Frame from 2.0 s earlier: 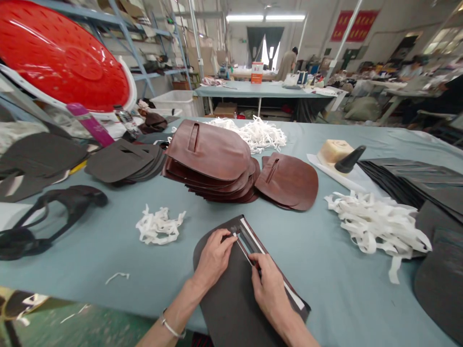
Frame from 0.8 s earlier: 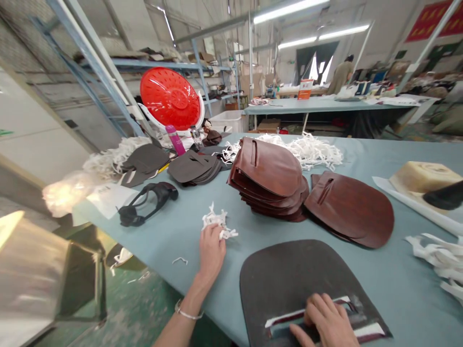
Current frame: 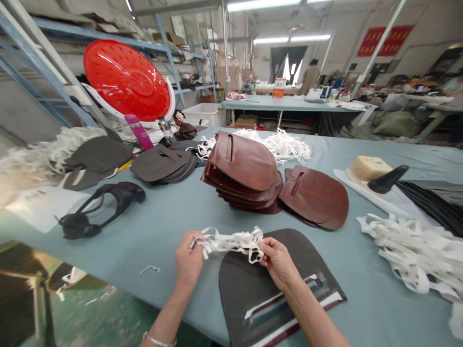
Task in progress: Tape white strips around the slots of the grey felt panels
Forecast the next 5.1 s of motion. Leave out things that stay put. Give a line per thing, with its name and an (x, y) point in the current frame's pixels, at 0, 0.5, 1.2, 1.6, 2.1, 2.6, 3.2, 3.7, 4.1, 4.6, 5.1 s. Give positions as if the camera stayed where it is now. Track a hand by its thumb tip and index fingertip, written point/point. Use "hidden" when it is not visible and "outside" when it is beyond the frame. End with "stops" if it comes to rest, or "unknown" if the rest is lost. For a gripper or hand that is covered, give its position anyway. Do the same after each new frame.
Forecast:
slotted grey felt panel with brown leather face: (279, 287) (279, 287) (279, 287) (279, 287) (279, 287) (279, 287) (277, 288) (276, 268) stops
small tangled bunch of white strips: (231, 243) (220, 233) (213, 227) (200, 223) (204, 224) (198, 220) (182, 231) stops
white tape strip: (279, 295) (279, 295) (279, 295) (279, 295) (279, 295) (279, 295) (284, 302) (285, 284) (271, 275) stops
white tape strip: hidden hidden hidden hidden hidden (247, 229) (312, 252) (305, 269) (281, 281) (274, 297) (272, 297)
left hand: (200, 242)/(203, 243) (185, 216)/(184, 211) (234, 236)/(239, 236) (220, 231)/(224, 230) (223, 238)/(225, 239) (213, 234)/(215, 233) (240, 276)/(242, 260) (301, 273)/(298, 277) (258, 266)/(257, 276) (241, 285)/(238, 292) (231, 282)/(230, 288)
right hand: (259, 241)/(264, 248) (264, 241)/(267, 247) (273, 248)/(274, 251) (271, 249)/(270, 249) (239, 225)/(238, 225) (259, 223)/(258, 227) (324, 255)/(322, 257) (311, 263)/(311, 266) (309, 295)/(304, 298) (316, 306)/(318, 318) (316, 312)/(319, 325)

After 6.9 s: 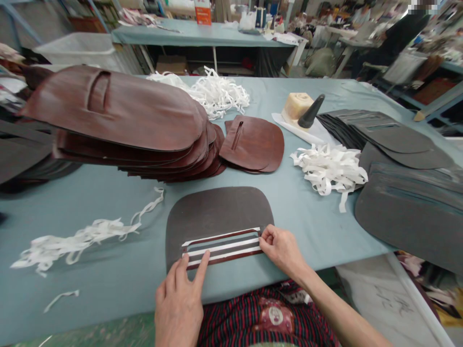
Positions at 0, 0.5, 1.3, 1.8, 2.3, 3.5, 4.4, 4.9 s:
white tape strip: (223, 248) (223, 238) (210, 236) (206, 236) (206, 236) (223, 243) stops
left hand: (188, 283)/(207, 254) (200, 257)/(203, 237) (188, 251)/(189, 236) (186, 252)/(187, 238) (185, 252)/(187, 238) (186, 253)/(190, 233) (187, 254)/(194, 235) (189, 247)/(192, 224)
right hand: (266, 240)/(265, 244) (261, 237)/(262, 241) (243, 230)/(242, 236) (237, 231)/(238, 236) (236, 231)/(236, 235) (210, 245)/(203, 239) (260, 257)/(247, 251) (258, 250)/(250, 247)

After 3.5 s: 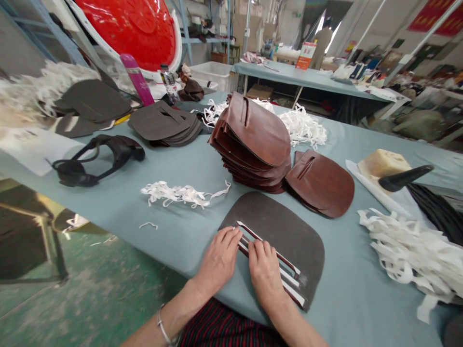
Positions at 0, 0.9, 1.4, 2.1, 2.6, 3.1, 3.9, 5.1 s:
slotted grey felt panel with brown leather face: (272, 246) (272, 246) (272, 246) (269, 238) (275, 251) (305, 181) (316, 185) (316, 185)
right hand: (255, 254)/(250, 245) (299, 299)/(288, 284) (299, 291)/(289, 282) (283, 290)/(280, 271) (361, 315)/(356, 299) outside outside unknown

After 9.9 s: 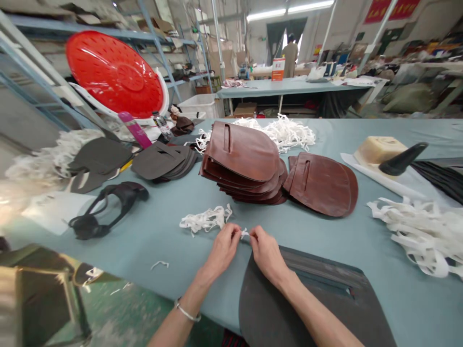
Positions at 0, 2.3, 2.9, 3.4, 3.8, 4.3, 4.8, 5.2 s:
small tangled bunch of white strips: (205, 220) (195, 214) (204, 215) stops
white tape strip: (245, 233) hidden (287, 269) (302, 283) (290, 282) (291, 275) stops
left hand: (239, 232)/(241, 233) (214, 225)/(223, 210) (270, 250)/(272, 255) (269, 260)/(266, 257) (258, 262)/(254, 269) (252, 257)/(251, 263) stops

